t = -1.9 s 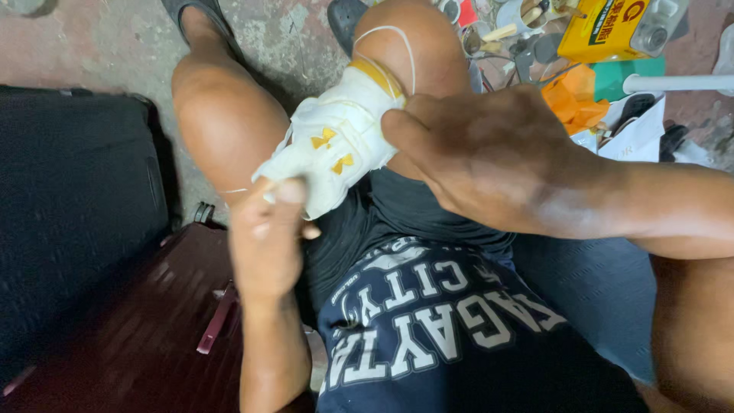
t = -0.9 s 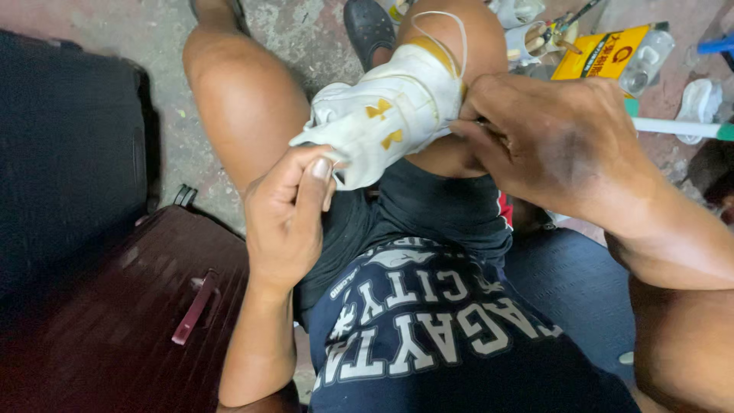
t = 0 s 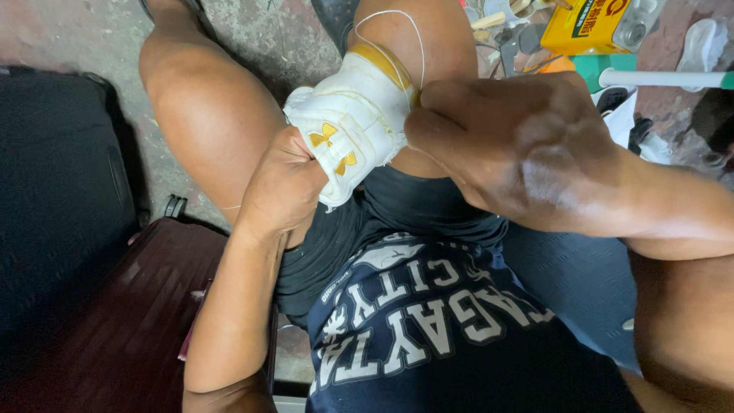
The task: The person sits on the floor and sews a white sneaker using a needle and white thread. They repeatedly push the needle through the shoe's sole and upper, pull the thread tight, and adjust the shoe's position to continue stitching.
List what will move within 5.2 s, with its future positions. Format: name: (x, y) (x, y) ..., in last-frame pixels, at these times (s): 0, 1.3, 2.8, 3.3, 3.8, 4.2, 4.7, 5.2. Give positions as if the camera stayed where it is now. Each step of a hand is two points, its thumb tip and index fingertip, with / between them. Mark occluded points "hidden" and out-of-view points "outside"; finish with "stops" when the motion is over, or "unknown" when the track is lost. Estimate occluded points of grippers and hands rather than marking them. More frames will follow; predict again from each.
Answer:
white sneaker with yellow sole: (350, 124) (332, 124) (321, 119) (332, 117) (338, 115) (322, 126) (352, 119) (351, 113)
wooden-handled stitching needle: (476, 114) hidden hidden hidden hidden (392, 143) (444, 120) (445, 108)
white thread: (407, 21) (407, 43) (377, 131) (403, 93) (385, 75) (386, 43) (264, 182) (397, 21)
left hand: (361, 152)/(375, 138) (231, 174)/(220, 150) (401, 179)/(350, 78) (417, 186)/(325, 72) (396, 184)/(333, 84) (273, 194)/(268, 183) (223, 198)/(213, 238) (289, 165)/(285, 151)
right hand: (426, 174)/(441, 142) (443, 120)/(503, 103) (435, 155)/(447, 139) (477, 100)/(483, 72) (419, 154)/(403, 125) (363, 184)/(368, 112) (386, 140)/(400, 90) (391, 135)/(401, 84)

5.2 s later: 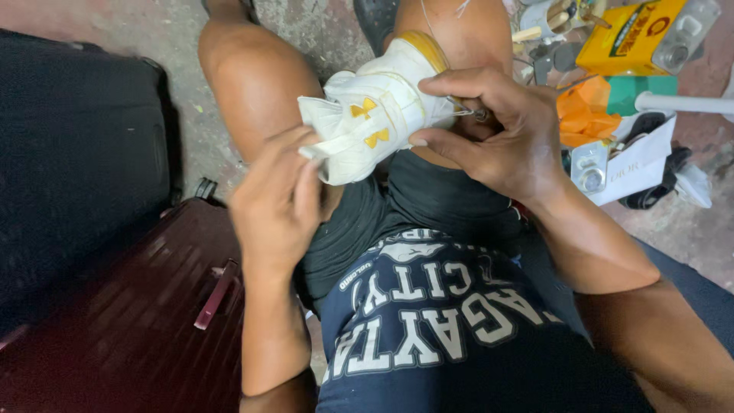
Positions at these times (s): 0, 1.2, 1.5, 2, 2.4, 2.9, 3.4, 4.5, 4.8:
white sneaker with yellow sole: (376, 112) (356, 122) (362, 121) (356, 123) (350, 123) (364, 129) (338, 107) (352, 103) (349, 100)
wooden-handled stitching needle: (473, 112) (464, 54) (555, 70) (460, 95) (420, 105) (450, 38) (448, 87) (407, 147) (422, 125)
white thread: (429, 23) (440, 76) (507, 105) (412, 119) (337, 124) (339, 117) (412, 85) (412, 98) (370, 96)
left hand: (313, 162)/(310, 148) (339, 145)/(336, 111) (341, 163)/(345, 121) (356, 149)/(362, 144) (359, 150)/(363, 143) (349, 150)/(354, 134) (308, 113)/(317, 88) (285, 112)/(323, 78) (292, 113)/(314, 74)
right hand: (416, 137)/(430, 87) (447, 78)/(443, 68) (536, 96)/(533, 111) (443, 120)/(461, 140) (380, 123)/(410, 145) (401, 30)/(420, 86) (393, 93)/(422, 74) (388, 135)/(394, 118) (399, 107)/(414, 103)

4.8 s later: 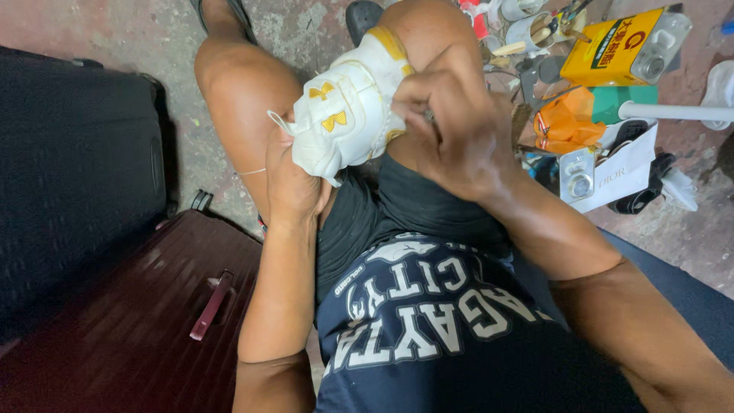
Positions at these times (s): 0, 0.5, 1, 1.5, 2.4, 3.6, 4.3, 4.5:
white sneaker with yellow sole: (350, 106) (347, 105) (359, 109) (368, 107) (374, 109) (385, 106) stops
wooden-handled stitching needle: (419, 122) (443, 90) (595, 29) (432, 113) hidden (470, 116) hidden hidden
white thread: (373, 86) (397, 84) (445, 90) stops
left hand: (296, 113)/(317, 80) (288, 138)/(315, 88) (346, 147)/(345, 118) (369, 139)/(360, 115) (382, 144)/(375, 124) (394, 135)/(387, 123) (404, 137)/(397, 129) (405, 133)/(398, 124)
right hand: (398, 106)/(412, 101) (410, 87)/(424, 87) (593, 1)/(572, 14) (465, 134)/(448, 111) (479, 145)/(456, 107) (482, 121)/(474, 108) (483, 151)/(461, 115) (452, 141)/(457, 122)

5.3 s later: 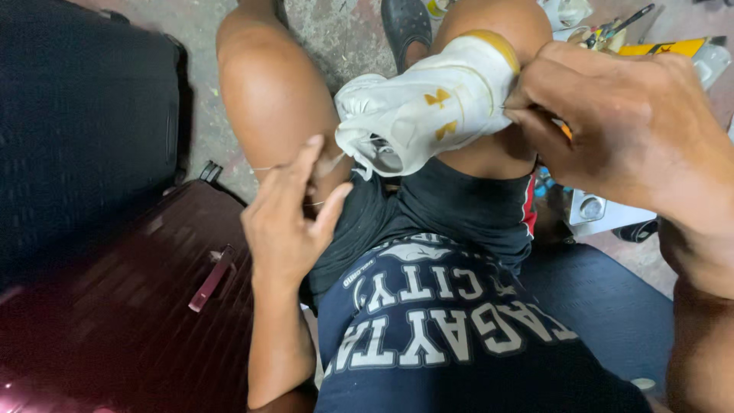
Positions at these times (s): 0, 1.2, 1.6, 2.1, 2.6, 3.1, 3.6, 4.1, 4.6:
white sneaker with yellow sole: (424, 108) (421, 116) (415, 114) (424, 111) (419, 116) (427, 108) (428, 100) (398, 119) (429, 86)
white thread: (275, 169) (292, 179) (285, 182) (294, 174) (443, 96) (448, 87) (451, 78) (487, 114) (488, 111)
left hand: (341, 191)/(313, 150) (400, 153)/(411, 140) (409, 148)/(419, 125) (415, 149)/(423, 135) (413, 151)/(420, 138) (413, 146)/(424, 132) (413, 136)/(427, 123) (330, 159)/(338, 158) (461, 125)/(459, 120)
right hand: (513, 118)/(535, 106) (500, 146)/(521, 129) (489, 144)/(515, 133) (509, 127)/(513, 113) (497, 135)/(562, 116) (503, 129)/(579, 99) (496, 124)/(558, 106) (519, 129)/(569, 107) (488, 159)/(521, 131)

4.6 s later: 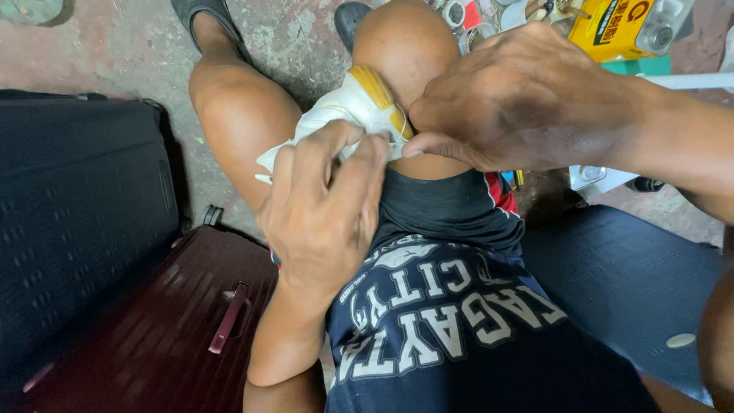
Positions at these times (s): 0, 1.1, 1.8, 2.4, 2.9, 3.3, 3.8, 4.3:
white sneaker with yellow sole: (344, 112) (362, 119) (362, 119) (362, 119) (328, 128) (350, 136) (342, 136) (329, 147)
wooden-handled stitching needle: hidden hidden hidden (484, 146) (425, 179) (431, 175) (438, 170) (446, 165)
white thread: (401, 124) (386, 154) (378, 161) (410, 164) (386, 173) (404, 110) (381, 107) (381, 114)
left hand: (383, 141)/(376, 138) (328, 164)/(332, 134) (328, 160)/(334, 136) (385, 172)/(387, 134) (407, 187)/(381, 104) (416, 187)/(349, 94) (403, 180)/(325, 84) (271, 202)/(244, 165)
right hand: (418, 166)/(446, 132) (421, 162)/(425, 143) (415, 138)/(411, 120) (433, 171)/(432, 176) (387, 182)/(402, 165) unknown

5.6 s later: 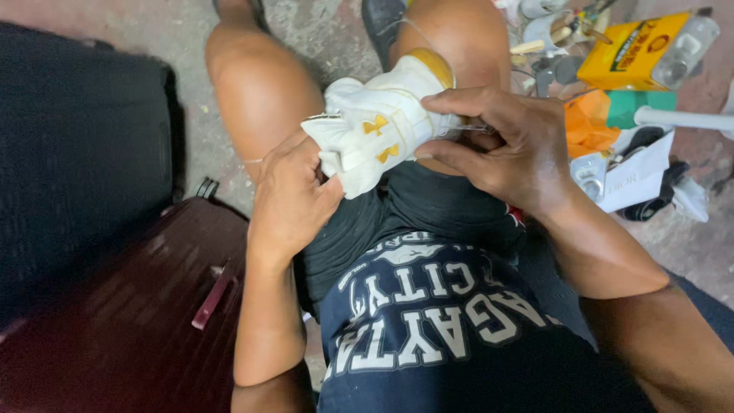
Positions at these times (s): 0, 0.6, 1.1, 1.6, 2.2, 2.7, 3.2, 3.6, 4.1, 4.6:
white sneaker with yellow sole: (378, 122) (385, 125) (381, 130) (380, 144) (383, 152) (343, 178) (331, 182) (345, 168) (388, 117) (379, 119)
wooden-handled stitching needle: (476, 128) (496, 145) (481, 73) (558, 76) (509, 75) (480, 109) (477, 101) (478, 117) (612, 107) (520, 158)
white thread: (255, 162) (443, 94) (440, 96) (444, 91) (284, 164) (418, 187) (422, 172) (422, 168) (500, 147) (456, 151)
left hand: (349, 162)/(344, 129) (364, 145)/(369, 126) (365, 155)/(357, 125) (366, 190)/(365, 148) (384, 214)/(393, 188) (334, 216)/(327, 201) (310, 192)/(301, 180) (346, 185)/(334, 165) (378, 162)/(373, 132) (381, 156)/(372, 127)
right hand: (425, 150)/(435, 106) (457, 180)/(467, 78) (461, 81)/(451, 68) (499, 81)/(505, 81) (479, 87)/(449, 73) (463, 132)/(427, 83) (450, 117)/(429, 73) (456, 125)/(449, 116) (608, 112)/(596, 129) (484, 157)/(497, 150)

